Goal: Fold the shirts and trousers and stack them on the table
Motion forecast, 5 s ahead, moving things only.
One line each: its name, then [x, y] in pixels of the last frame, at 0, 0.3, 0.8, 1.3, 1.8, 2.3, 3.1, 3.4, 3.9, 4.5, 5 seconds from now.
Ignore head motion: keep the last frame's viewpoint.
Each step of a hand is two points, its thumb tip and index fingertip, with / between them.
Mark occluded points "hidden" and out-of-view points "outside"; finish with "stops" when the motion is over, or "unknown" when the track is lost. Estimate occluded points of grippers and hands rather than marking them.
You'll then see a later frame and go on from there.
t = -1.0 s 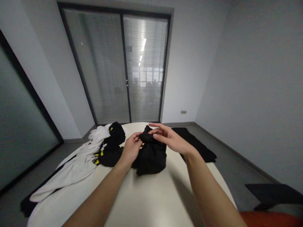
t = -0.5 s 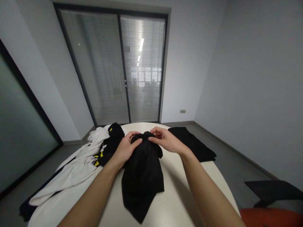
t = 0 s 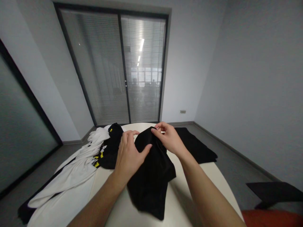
black Nike T-shirt: [151, 172] [151, 177] [144, 165] [145, 166] [143, 170] [149, 185] [147, 159] [148, 163] [146, 151] [147, 145] [145, 148]
left hand: [149, 145]/[139, 133] [155, 151]/[149, 135] [132, 136]/[134, 133] [139, 159]/[138, 140] [136, 165]/[135, 158] [136, 156]/[138, 156] [113, 140]/[111, 137] [122, 148]/[114, 145] [116, 140]/[116, 135] [137, 157]/[137, 152] [130, 140]/[127, 135]
right hand: [151, 129]/[155, 130] [150, 130]/[149, 125] [159, 157]/[157, 153] [169, 124]/[165, 123] [159, 161]/[155, 147] [159, 149]/[160, 152] [174, 133]/[173, 133] [176, 139]/[180, 140] [174, 129]/[173, 126] [166, 154]/[163, 149] [166, 135]/[164, 133]

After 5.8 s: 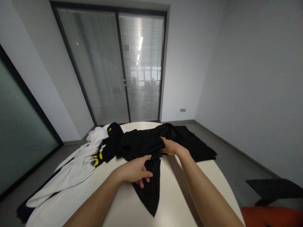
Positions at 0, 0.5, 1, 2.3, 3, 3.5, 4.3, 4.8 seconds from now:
black Nike T-shirt: [146, 154] [146, 156] [143, 161] [147, 172] [146, 172] [142, 172] [141, 176] [141, 177]
left hand: [150, 174]/[152, 157] [140, 166]/[144, 158] [119, 152]/[123, 148] [140, 173]/[140, 171] [124, 162]/[127, 155] [119, 142]/[120, 144] [114, 162]/[120, 159] [123, 152]/[118, 158]
right hand: [161, 152]/[161, 137] [160, 160]/[154, 137] [164, 163]/[156, 139] [149, 172]/[144, 152] [158, 173]/[151, 162] [146, 183]/[141, 166] [145, 189]/[144, 177] [152, 191]/[144, 165]

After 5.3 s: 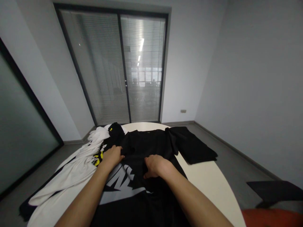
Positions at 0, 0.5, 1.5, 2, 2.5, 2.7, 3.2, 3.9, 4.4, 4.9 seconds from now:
black Nike T-shirt: [142, 177] [142, 175] [142, 182] [143, 186] [146, 180] [147, 179] [148, 182] [148, 184] [149, 177] [151, 176]
left hand: [122, 156]/[122, 150] [117, 140]/[112, 130] [122, 150]/[120, 145] [118, 164]/[114, 154] [127, 154]/[123, 146] [128, 155]/[126, 146] [139, 161]/[137, 151] [144, 162]/[140, 154] [149, 160]/[147, 151] [150, 159]/[148, 151]
right hand: [145, 181]/[146, 165] [149, 187]/[140, 164] [139, 173]/[138, 157] [152, 184]/[147, 170] [148, 165]/[147, 153] [148, 167]/[147, 153] [148, 172]/[146, 157] [150, 165]/[149, 156] [175, 134]/[179, 131] [184, 128]/[188, 126]

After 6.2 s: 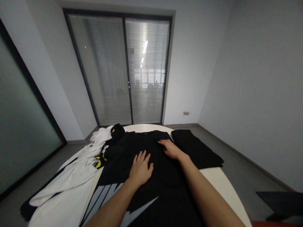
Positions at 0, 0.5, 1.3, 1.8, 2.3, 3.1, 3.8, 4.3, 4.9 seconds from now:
left hand: [152, 163]/[150, 154] [153, 164]/[151, 154] [136, 156]/[132, 151] [136, 157]/[136, 155] [140, 156]/[140, 150] [135, 154]/[131, 146] [138, 155]/[134, 149] [136, 155]/[133, 151] [139, 154]/[134, 149]
right hand: [166, 150]/[157, 141] [160, 150]/[157, 144] unknown

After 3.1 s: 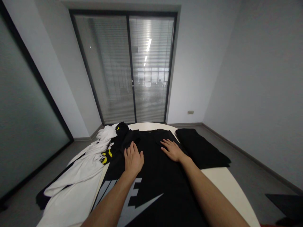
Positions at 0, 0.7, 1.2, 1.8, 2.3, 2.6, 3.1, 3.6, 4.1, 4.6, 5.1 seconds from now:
left hand: [140, 152]/[135, 144] [142, 153]/[139, 146] [141, 153]/[138, 149] [144, 151]/[139, 147] [127, 146]/[127, 147] [127, 146]/[130, 143] [140, 153]/[143, 149] [136, 163]/[137, 159] [134, 159]/[135, 154] [130, 170]/[130, 166] [121, 181]/[121, 179]
right hand: [161, 148]/[161, 142] [162, 148]/[161, 142] [162, 148]/[161, 142] [162, 148]/[162, 142] [162, 148]/[162, 142] [162, 148]/[162, 142] [163, 148]/[162, 143] [163, 148]/[163, 145] [156, 148]/[162, 141] [156, 146]/[159, 140] [141, 148]/[145, 151]

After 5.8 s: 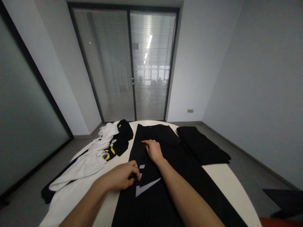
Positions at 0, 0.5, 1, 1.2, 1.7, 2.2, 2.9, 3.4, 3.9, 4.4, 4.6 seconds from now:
black Nike T-shirt: [162, 173] [164, 173] [166, 173] [166, 173] [167, 173] [167, 174] [167, 176] [167, 177] [161, 179] stops
left hand: [132, 181]/[141, 183] [143, 191]/[149, 192] [149, 190]/[153, 192] [147, 206]/[155, 200] [160, 219]/[165, 209] [156, 194]/[157, 181] [155, 197]/[153, 167] [155, 198]/[156, 167] [151, 189]/[151, 168] [149, 184]/[149, 163] unknown
right hand: [147, 145]/[142, 142] [150, 145]/[145, 142] [148, 143]/[146, 141] [148, 144]/[146, 140] [149, 144]/[147, 140] [147, 146]/[146, 142] [145, 147]/[146, 142] [167, 139]/[168, 138] [177, 143]/[180, 143] [169, 144]/[170, 140] [170, 145]/[172, 143]

